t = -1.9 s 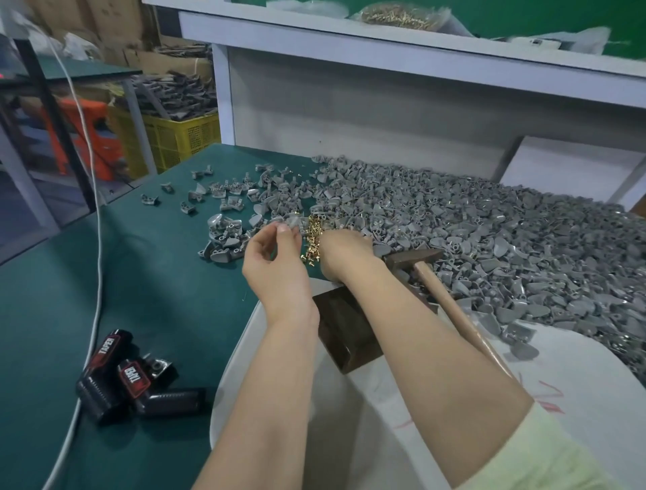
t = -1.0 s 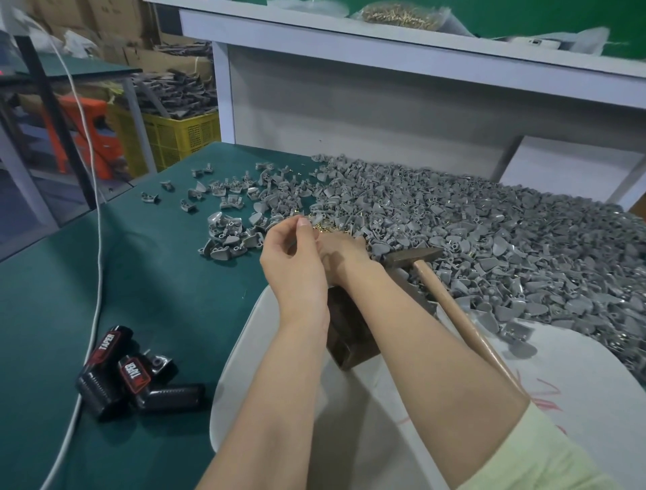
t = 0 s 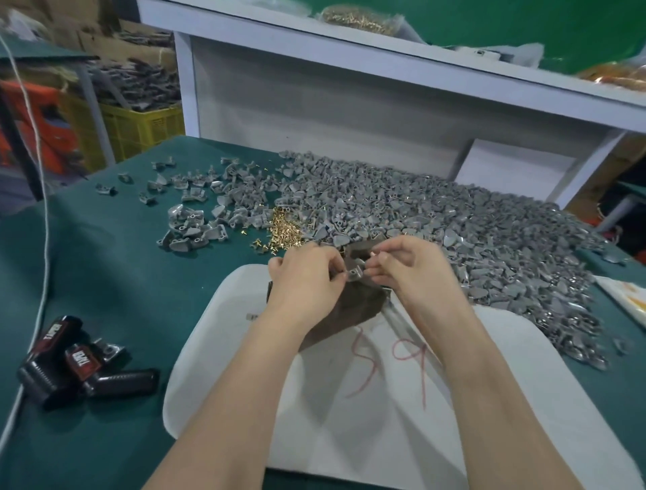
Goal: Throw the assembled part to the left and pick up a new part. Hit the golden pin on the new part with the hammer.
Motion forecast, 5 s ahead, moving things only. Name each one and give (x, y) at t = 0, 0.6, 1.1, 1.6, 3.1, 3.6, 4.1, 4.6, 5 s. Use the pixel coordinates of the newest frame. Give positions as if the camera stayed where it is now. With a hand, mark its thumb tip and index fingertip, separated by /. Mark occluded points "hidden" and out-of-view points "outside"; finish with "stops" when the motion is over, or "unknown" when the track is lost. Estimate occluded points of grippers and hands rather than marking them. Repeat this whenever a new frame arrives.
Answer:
wooden-handled hammer: (363, 249) (363, 249) (363, 249) (363, 249) (363, 249) (401, 289) (434, 239) (413, 285) (418, 279)
small gray metal part: (354, 271) (348, 273) (347, 270) (351, 273) (344, 270) (347, 272) (344, 271) (338, 272) (339, 269)
tiny golden pin: (366, 265) (350, 270) (350, 268) (352, 272) hidden (348, 271) (344, 270) stops
left hand: (344, 265)/(345, 268) (344, 267)/(346, 269) (343, 266)/(345, 270) (340, 267)/(344, 272) (336, 267)/(341, 270) (336, 267)/(337, 273) (334, 265)/(332, 274) (333, 264)/(330, 271) (328, 263)/(329, 271)
right hand: (381, 258)/(372, 253) (352, 269)/(352, 274) (350, 268)/(350, 274) (361, 262)/(351, 256) (358, 265)/(352, 266) (386, 291)/(402, 307) (419, 253)/(413, 200) (401, 288)/(384, 247) (413, 278)/(401, 240)

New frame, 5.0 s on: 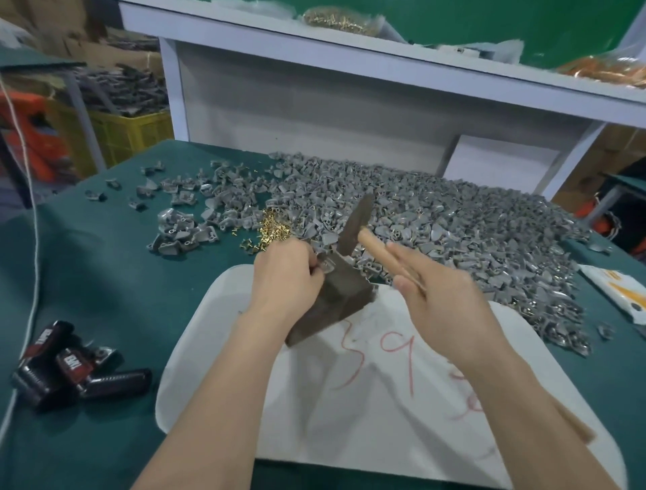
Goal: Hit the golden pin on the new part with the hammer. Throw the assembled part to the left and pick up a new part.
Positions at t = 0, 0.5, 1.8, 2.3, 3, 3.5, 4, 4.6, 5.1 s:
wooden-handled hammer: (402, 273) (365, 255) (393, 292) stops
small gray metal part: hidden hidden hidden (261, 205) (246, 218) (331, 246) (340, 254) (324, 265) (321, 264)
tiny golden pin: hidden hidden hidden hidden hidden (353, 240) (345, 256) (332, 254) hidden
left hand: (316, 261)/(318, 268) (324, 255)/(328, 256) (203, 237)/(193, 223) (256, 210)/(253, 198) (242, 216)/(248, 216) (327, 243)/(331, 226) (334, 255)/(339, 243) (322, 250)/(321, 251) (321, 266)/(320, 266)
right hand: (397, 272)/(385, 235) (353, 254)/(356, 233) (257, 225)/(254, 223) (261, 215)/(259, 201) (270, 241)/(266, 242) (357, 241)/(348, 232) (348, 257)/(345, 246) (333, 251)/(332, 253) (326, 260)/(323, 263)

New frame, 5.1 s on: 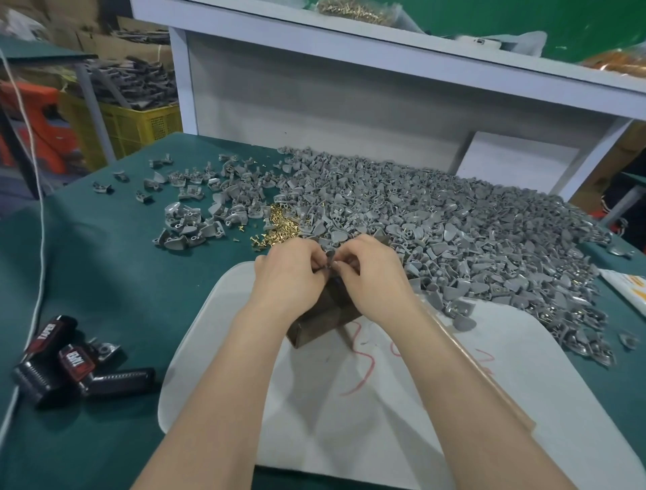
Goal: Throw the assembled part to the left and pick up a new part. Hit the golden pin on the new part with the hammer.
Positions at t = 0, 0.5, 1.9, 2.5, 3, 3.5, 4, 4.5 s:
wooden-handled hammer: (459, 349) (459, 349) (459, 349) (459, 349) (418, 265) (414, 277) (408, 278) (399, 281)
right hand: (335, 258)/(332, 262) (334, 260)/(330, 262) (334, 259)/(331, 263) (333, 256)/(329, 260) (400, 259)/(410, 257) (387, 270)/(364, 219) (384, 276)/(361, 223) (385, 269)/(380, 256)

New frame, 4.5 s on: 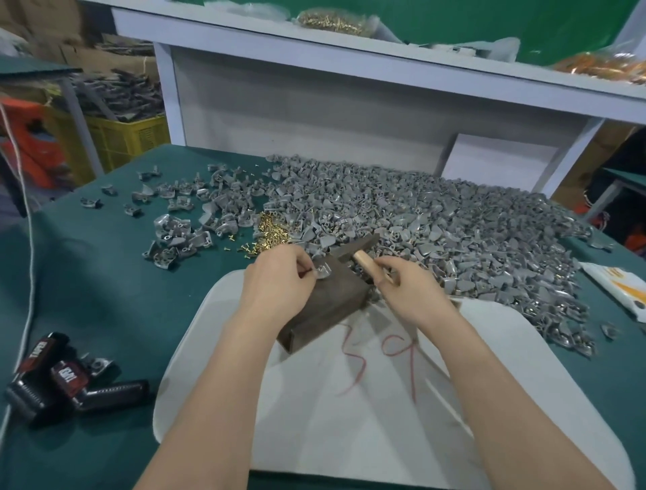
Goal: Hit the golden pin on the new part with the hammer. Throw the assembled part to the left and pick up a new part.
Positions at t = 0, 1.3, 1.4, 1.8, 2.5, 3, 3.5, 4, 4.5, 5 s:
small gray metal part: hidden (223, 228) (244, 215) (267, 220) (243, 208) (332, 232) (344, 251) (325, 273) (323, 269) (323, 267)
left hand: (316, 268)/(317, 269) (205, 237)/(193, 228) (223, 228)/(214, 219) (250, 224)/(256, 225) (233, 208)/(237, 210) (322, 225)/(324, 229) (336, 245)/(337, 248) (320, 270)/(323, 272) stops
right hand: (373, 272)/(369, 259) (229, 227)/(224, 225) (245, 212)/(241, 209) (281, 216)/(269, 211) (265, 251)/(268, 258) (341, 244)/(334, 234) (353, 247)/(350, 247) (330, 266)/(329, 270) (328, 262)/(328, 267) (327, 258)/(324, 250)

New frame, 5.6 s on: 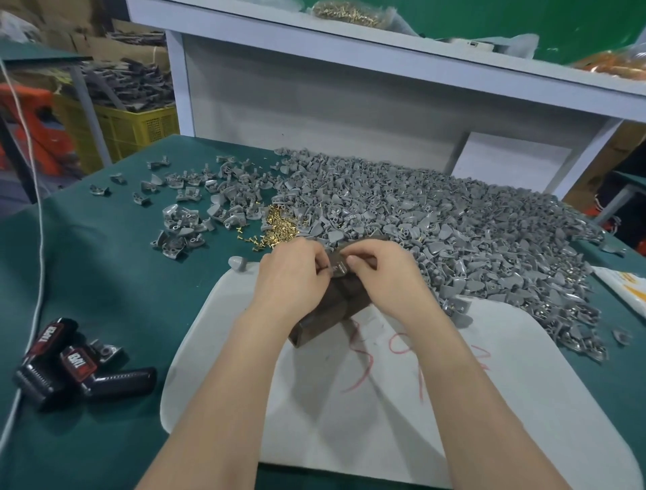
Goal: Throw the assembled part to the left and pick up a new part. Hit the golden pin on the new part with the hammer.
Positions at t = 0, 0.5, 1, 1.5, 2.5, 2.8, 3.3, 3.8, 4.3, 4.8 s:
wooden-handled hammer: (396, 290) (396, 290) (396, 290) (394, 286) (349, 241) (343, 240) (342, 242) (384, 240) (402, 276) (391, 280)
right hand: (348, 257)/(337, 250) (336, 261)/(334, 264) (340, 261)/(339, 269) (382, 283)/(392, 289) (334, 258)/(330, 256) (339, 257)/(323, 241) (349, 253)/(315, 227) (376, 243)/(363, 203) (381, 271)/(348, 227) (380, 268)/(357, 222)

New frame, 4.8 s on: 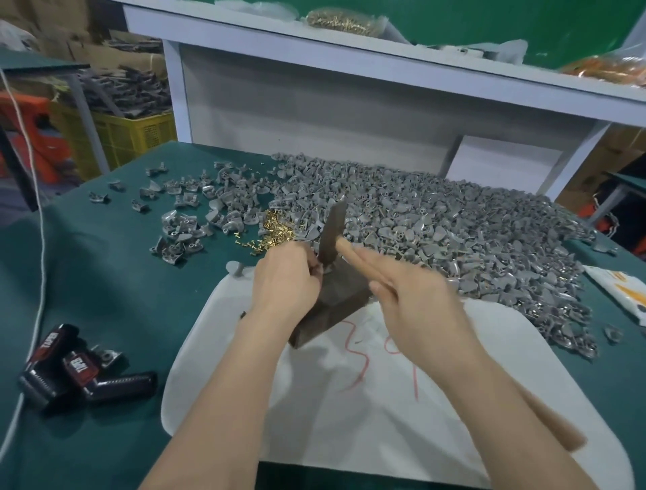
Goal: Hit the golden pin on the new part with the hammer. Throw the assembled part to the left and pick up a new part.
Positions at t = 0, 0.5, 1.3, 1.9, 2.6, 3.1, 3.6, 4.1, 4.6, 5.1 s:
wooden-handled hammer: (384, 281) (394, 264) (391, 292) stops
small gray metal part: hidden hidden hidden hidden (347, 273) (328, 241) (245, 216) (251, 211) (323, 235) (334, 247)
left hand: (314, 263)/(316, 267) (312, 263)/(317, 266) (294, 218)/(292, 204) (225, 217)/(220, 201) (301, 230)/(306, 233) (319, 234)/(327, 231) (230, 212)/(232, 207) (249, 212)/(246, 206) (318, 228)/(312, 220) (327, 248)/(330, 248)
right hand: (374, 269)/(350, 225) (387, 258)/(373, 218) (370, 201)/(388, 172) (243, 234)/(246, 236) (361, 255)/(355, 249) (328, 249)/(319, 236) (273, 248)/(272, 246) (258, 237)/(260, 246) (356, 241)/(350, 235) (350, 245)/(350, 244)

